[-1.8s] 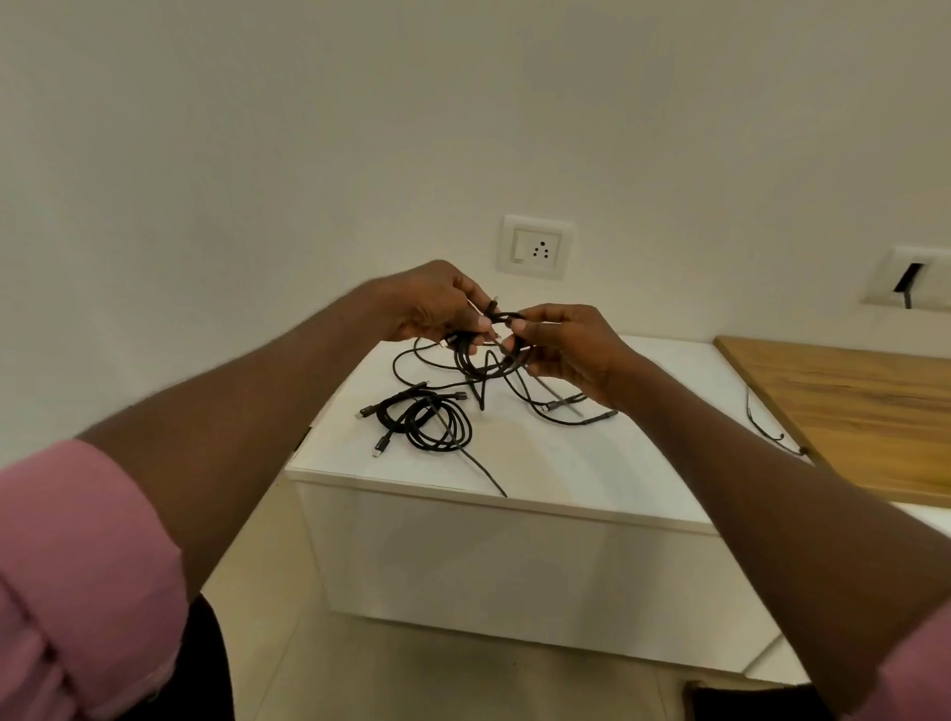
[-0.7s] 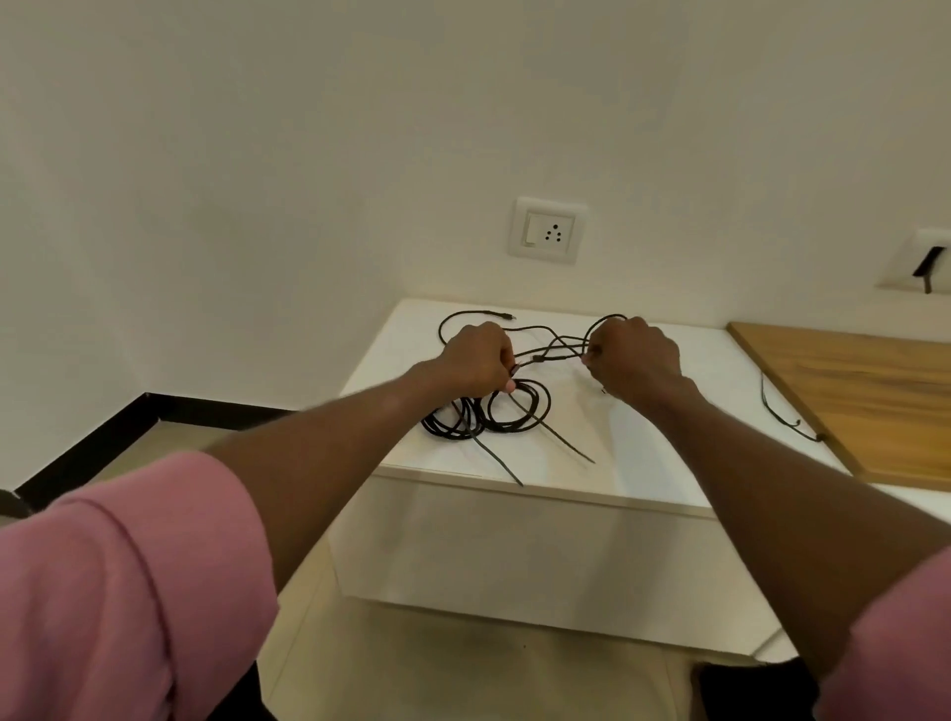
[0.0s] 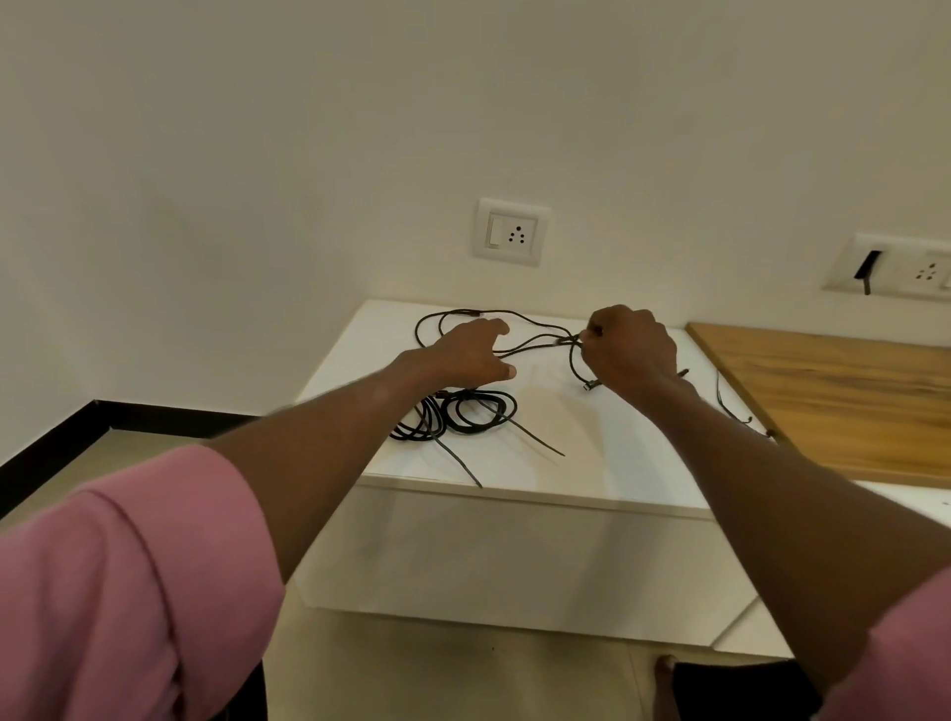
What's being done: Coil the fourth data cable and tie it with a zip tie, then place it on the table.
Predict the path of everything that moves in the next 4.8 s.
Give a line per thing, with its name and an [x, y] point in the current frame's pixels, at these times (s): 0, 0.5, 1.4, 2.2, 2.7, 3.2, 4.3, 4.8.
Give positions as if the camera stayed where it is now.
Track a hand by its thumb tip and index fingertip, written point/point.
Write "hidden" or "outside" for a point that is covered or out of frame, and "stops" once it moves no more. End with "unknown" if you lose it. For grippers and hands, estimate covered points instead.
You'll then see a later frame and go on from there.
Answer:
black data cable: [575, 339] [561, 316] [535, 313] [537, 320] [525, 260] [513, 294] [544, 307] [561, 276]
left hand: [513, 370]/[502, 327] [521, 293]/[539, 307] [523, 274]/[529, 294] [537, 300]/[558, 329] [497, 231]/[515, 234] [515, 240]/[535, 245] [543, 283]/[561, 294] [554, 246]/[586, 252]
right hand: [602, 336]/[596, 348] [562, 295]/[567, 309] [517, 317]/[510, 320] [565, 300]/[544, 300] [590, 273]/[579, 281] [523, 331]/[521, 332] [579, 260]/[574, 285] [571, 290]/[559, 315]

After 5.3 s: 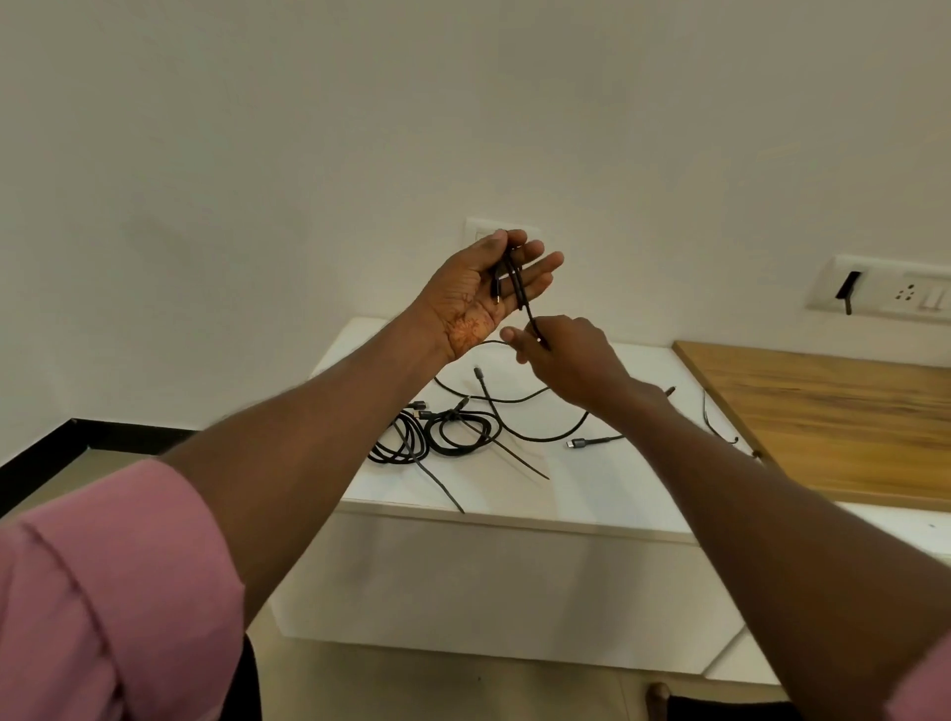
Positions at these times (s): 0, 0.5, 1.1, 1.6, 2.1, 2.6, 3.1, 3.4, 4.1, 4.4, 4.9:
black data cable: [514, 285] [519, 270] [525, 285] [525, 278] [536, 317] [528, 325] [515, 313] [512, 335] [529, 340] [553, 366] [594, 389]
left hand: [512, 242]/[531, 248] [531, 250]/[544, 246] [516, 284]/[528, 307] [501, 274]/[511, 297] [538, 285]/[552, 297] [532, 292]/[537, 296] [517, 309]/[520, 330] [534, 285]/[536, 349] [519, 305]/[515, 308] [546, 338]/[548, 337] [584, 364]/[589, 362]
right hand: [506, 324]/[523, 358] [512, 339]/[517, 358] [551, 285]/[543, 277] [572, 280]/[568, 272] [564, 319]/[557, 338] [546, 336]/[540, 359] [511, 357]/[511, 372] [538, 313]/[546, 322] [554, 300]/[542, 311] [568, 320]/[564, 337] [735, 428]/[740, 427]

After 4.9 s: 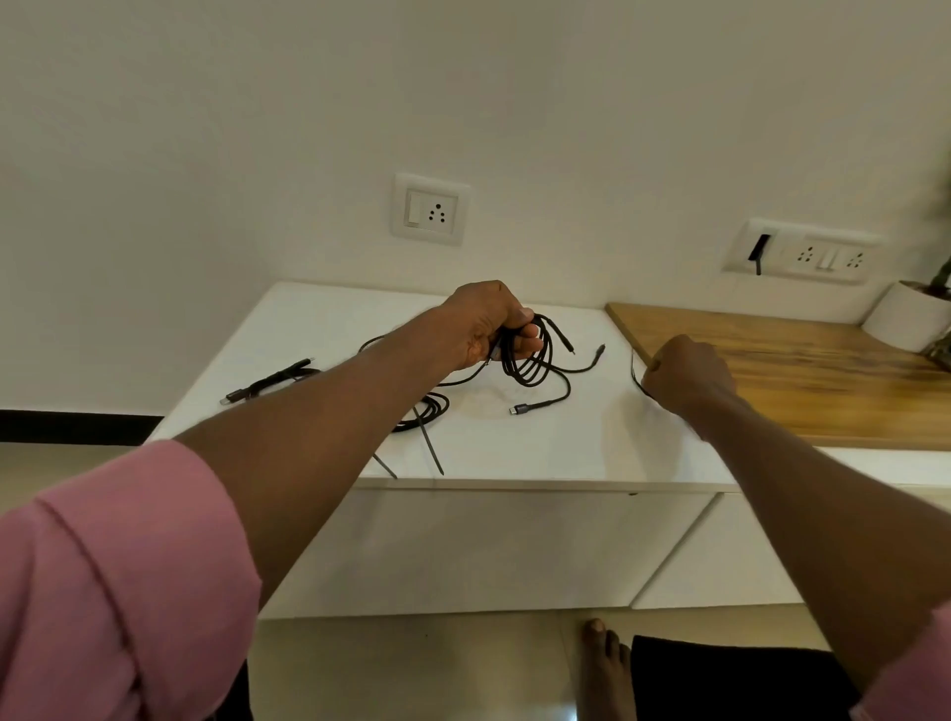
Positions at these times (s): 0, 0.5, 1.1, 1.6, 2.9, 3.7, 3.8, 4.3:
black data cable: [526, 349] [552, 363] [528, 356] [479, 312] [462, 314] [427, 321] [429, 329] [434, 338]
thin black zip tie: [636, 379] [634, 379] [609, 356] [556, 302] [448, 263] [426, 281] [452, 284] [467, 294]
left hand: [517, 324]/[521, 322] [544, 338]/[544, 333] [524, 333]/[522, 326] [470, 291]/[465, 286] [463, 293]/[451, 285] [415, 270]/[430, 280] [421, 271]/[430, 288] [435, 283]/[444, 300]
right hand: [658, 382]/[662, 381] [655, 391]/[655, 382] [636, 381]/[636, 379] [598, 308]/[580, 305] [478, 305]/[470, 314] [469, 283]/[450, 296] [472, 263]/[453, 284] [495, 255]/[481, 264]

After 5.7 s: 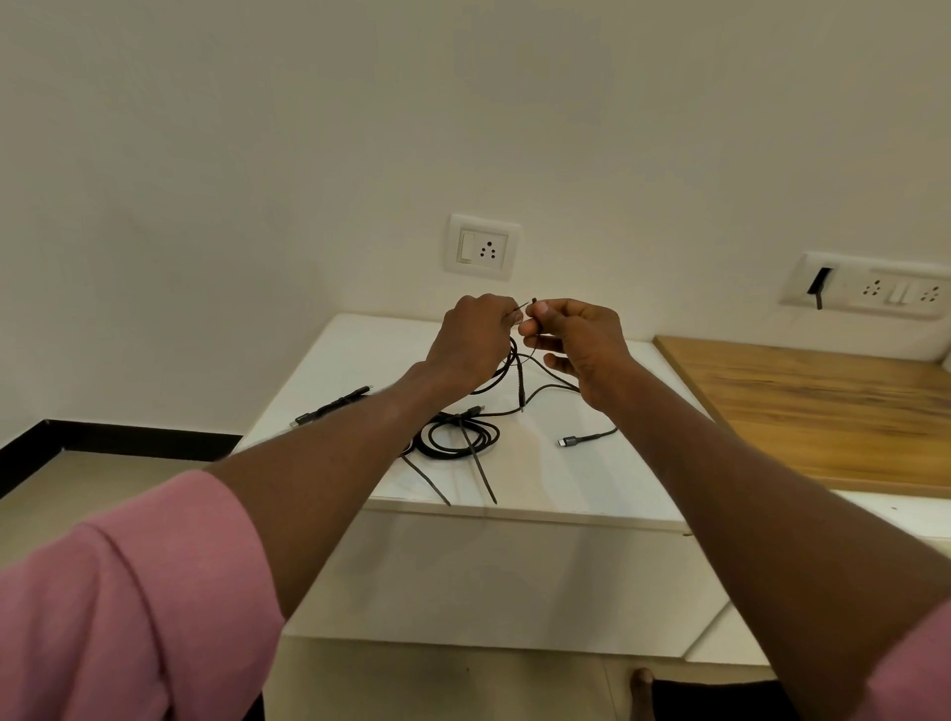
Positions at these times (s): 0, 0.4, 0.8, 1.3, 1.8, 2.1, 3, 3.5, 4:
black data cable: [499, 367] [498, 369] [498, 368] [498, 369] [498, 373] [501, 370] [478, 354] [475, 355] [460, 348]
left hand: [508, 311]/[507, 334] [503, 315]/[502, 337] [502, 315]/[502, 339] [504, 316]/[501, 339] [511, 320]/[515, 328] [509, 321]/[526, 319] [490, 311]/[504, 320] [485, 310]/[496, 324] [470, 301]/[480, 311]
right hand: [538, 308]/[529, 314] [536, 310]/[526, 317] [535, 311]/[525, 319] [534, 313]/[526, 320] [532, 319]/[538, 315] [537, 313]/[538, 311] [579, 295]/[572, 300] [568, 322]/[559, 322] [567, 333]/[543, 324]

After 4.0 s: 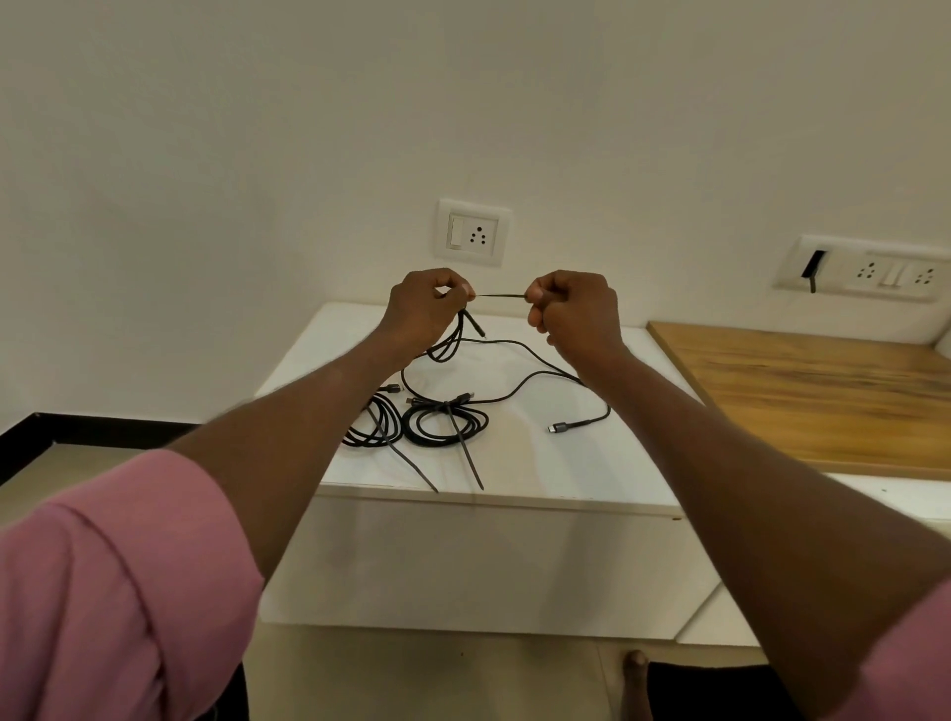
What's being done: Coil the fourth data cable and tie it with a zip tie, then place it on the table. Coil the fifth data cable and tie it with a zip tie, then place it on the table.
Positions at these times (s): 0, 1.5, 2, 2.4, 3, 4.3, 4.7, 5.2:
black data cable: [449, 334] [492, 337] [481, 332] [475, 333] [477, 335] [352, 335] [334, 356] [334, 356]
black data cable: [532, 369] [532, 369] [532, 369] [532, 369] [532, 369] [532, 369] [532, 369] [468, 342]
thin black zip tie: [501, 296] [501, 311] hidden hidden hidden [368, 332] [391, 335] [391, 335]
left hand: [458, 286]/[468, 297] [473, 332]/[484, 302] [486, 313]/[488, 308] [469, 304]/[460, 293] [473, 323]/[475, 309] [346, 324]/[352, 320] [324, 335]/[322, 330] [397, 293]/[407, 298]
right hand: [555, 318]/[531, 309] [519, 308]/[503, 322] [507, 323]/[498, 332] [489, 305]/[483, 322] [507, 318]/[500, 335] [392, 330]/[388, 328] [394, 328]/[395, 345] [493, 352]/[478, 356]

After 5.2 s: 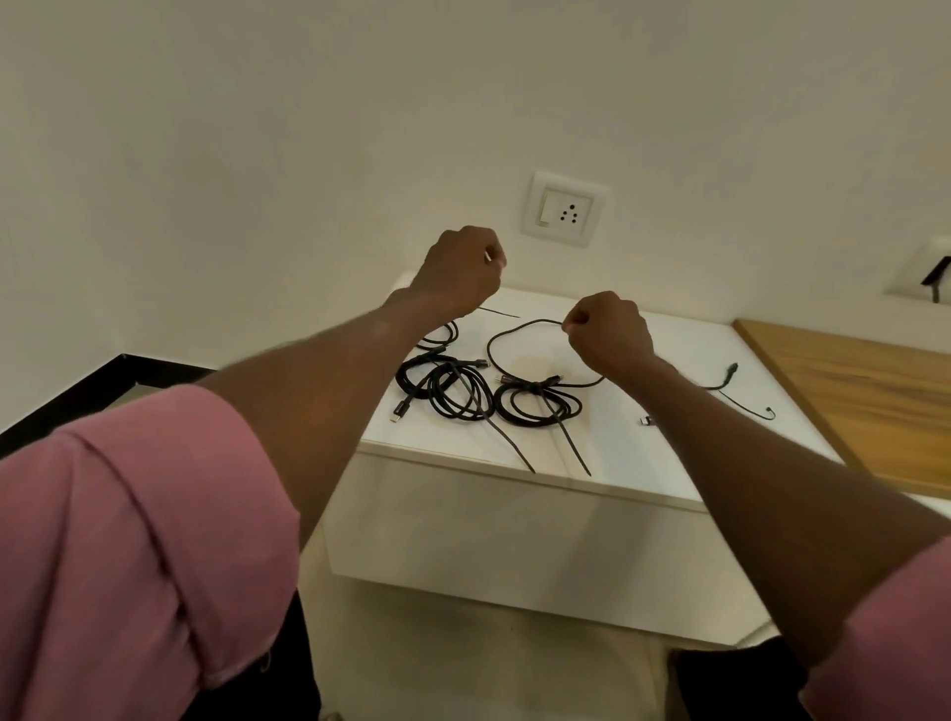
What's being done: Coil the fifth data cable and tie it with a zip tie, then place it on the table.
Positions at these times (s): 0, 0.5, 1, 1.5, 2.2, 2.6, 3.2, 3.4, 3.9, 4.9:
black data cable: [562, 324] [630, 350] [648, 355] [673, 314] [643, 283] [679, 299] [669, 292] [618, 305] [612, 318] [632, 322]
left hand: [497, 267]/[505, 274] [592, 333]/[595, 343] [628, 298]/[623, 326] [690, 288]/[684, 364] [642, 308]/[656, 328] [641, 297]/[629, 320] [622, 232]/[630, 257] [586, 212]/[608, 231] [614, 258]/[610, 292] [623, 271]/[618, 307]
right hand: [585, 336]/[568, 339] [648, 373]/[641, 377] [641, 331]/[637, 324] [674, 307]/[670, 307] [672, 323]/[651, 311] [731, 308]/[711, 306] [694, 319]/[673, 322] [624, 330]/[619, 339] [599, 303]/[600, 316] [663, 270]/[644, 302]

